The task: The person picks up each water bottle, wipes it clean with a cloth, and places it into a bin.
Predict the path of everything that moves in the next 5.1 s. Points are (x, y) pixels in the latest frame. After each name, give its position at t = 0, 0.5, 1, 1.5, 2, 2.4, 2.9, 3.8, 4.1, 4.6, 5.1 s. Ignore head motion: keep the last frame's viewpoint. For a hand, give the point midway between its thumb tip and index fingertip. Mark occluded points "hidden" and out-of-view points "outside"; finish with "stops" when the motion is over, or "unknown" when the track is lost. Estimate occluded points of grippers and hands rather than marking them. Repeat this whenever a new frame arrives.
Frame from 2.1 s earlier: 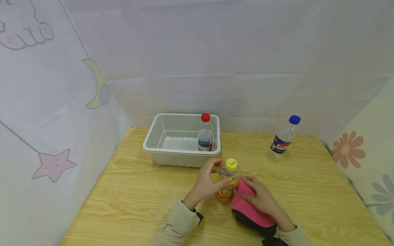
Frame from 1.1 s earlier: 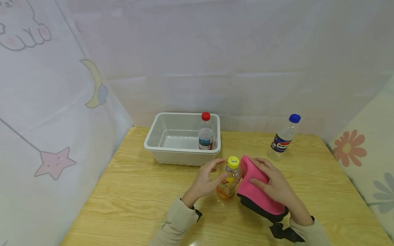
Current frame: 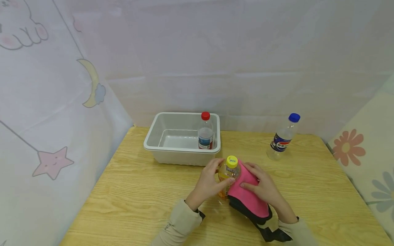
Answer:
yellow-capped plastic bottle: (228, 178) (228, 177) (229, 177) (229, 178) (229, 179) (228, 179) (217, 177) (196, 180) (192, 179) (187, 173) (182, 165)
pink cloth with black edging: (249, 194) (247, 197) (247, 203) (254, 203) (280, 203) (277, 206) (265, 209) (256, 211) stops
left hand: (235, 170) (234, 169) (234, 169) (235, 169) (234, 169) (233, 169) (221, 168) (200, 171) (194, 170) (189, 164) (182, 156)
right hand: (245, 174) (242, 178) (239, 182) (247, 182) (274, 180) (271, 185) (258, 192) (250, 178) (242, 159) (232, 146) (223, 144)

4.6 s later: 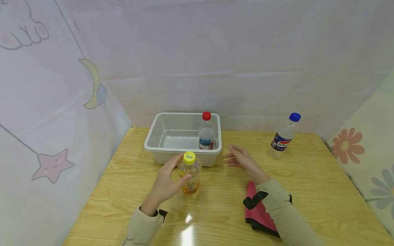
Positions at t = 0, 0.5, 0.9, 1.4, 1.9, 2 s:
yellow-capped plastic bottle: (190, 174) (185, 166) (178, 154) (178, 139) (177, 118) (177, 116)
left hand: (192, 165) (185, 157) (178, 144) (175, 127) (172, 104) (174, 101)
right hand: (234, 146) (224, 144) (221, 145) (219, 147) stops

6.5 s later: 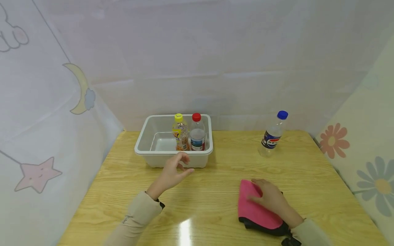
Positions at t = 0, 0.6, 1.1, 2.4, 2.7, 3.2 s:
pink cloth with black edging: (260, 208) (261, 209) (265, 212) (274, 206) (274, 206) (277, 203)
left hand: (196, 165) (208, 164) (228, 155) (263, 132) (271, 126) (281, 121)
right hand: (254, 190) (252, 199) (257, 199) (271, 192) (271, 192) (275, 192)

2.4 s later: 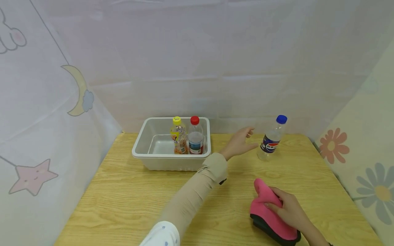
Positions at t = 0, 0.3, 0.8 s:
left hand: (262, 136) (270, 130) (280, 125)

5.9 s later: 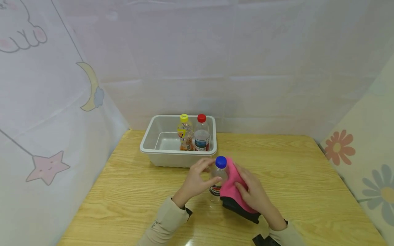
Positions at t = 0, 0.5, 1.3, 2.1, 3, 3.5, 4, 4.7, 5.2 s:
pink cloth with black edging: (238, 191) (235, 203) (243, 198) (241, 188) (237, 199) (238, 202) (238, 202) (243, 193) (240, 189)
right hand: (238, 174) (235, 182) (243, 180) (243, 171) (237, 180) (237, 183) (237, 184) (245, 175) (241, 172)

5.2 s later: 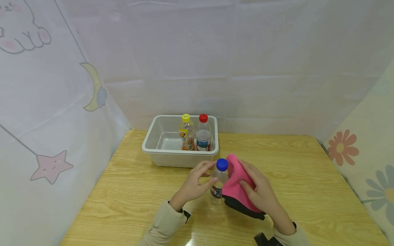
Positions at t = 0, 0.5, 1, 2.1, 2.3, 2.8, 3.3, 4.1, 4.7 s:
pink cloth with black edging: (241, 189) (241, 193) (238, 199) (243, 196) (245, 191) (244, 186) (243, 189) (241, 197) (248, 193)
right hand: (243, 171) (242, 175) (240, 181) (244, 179) (247, 175) (245, 170) (242, 172) (240, 179) (247, 175)

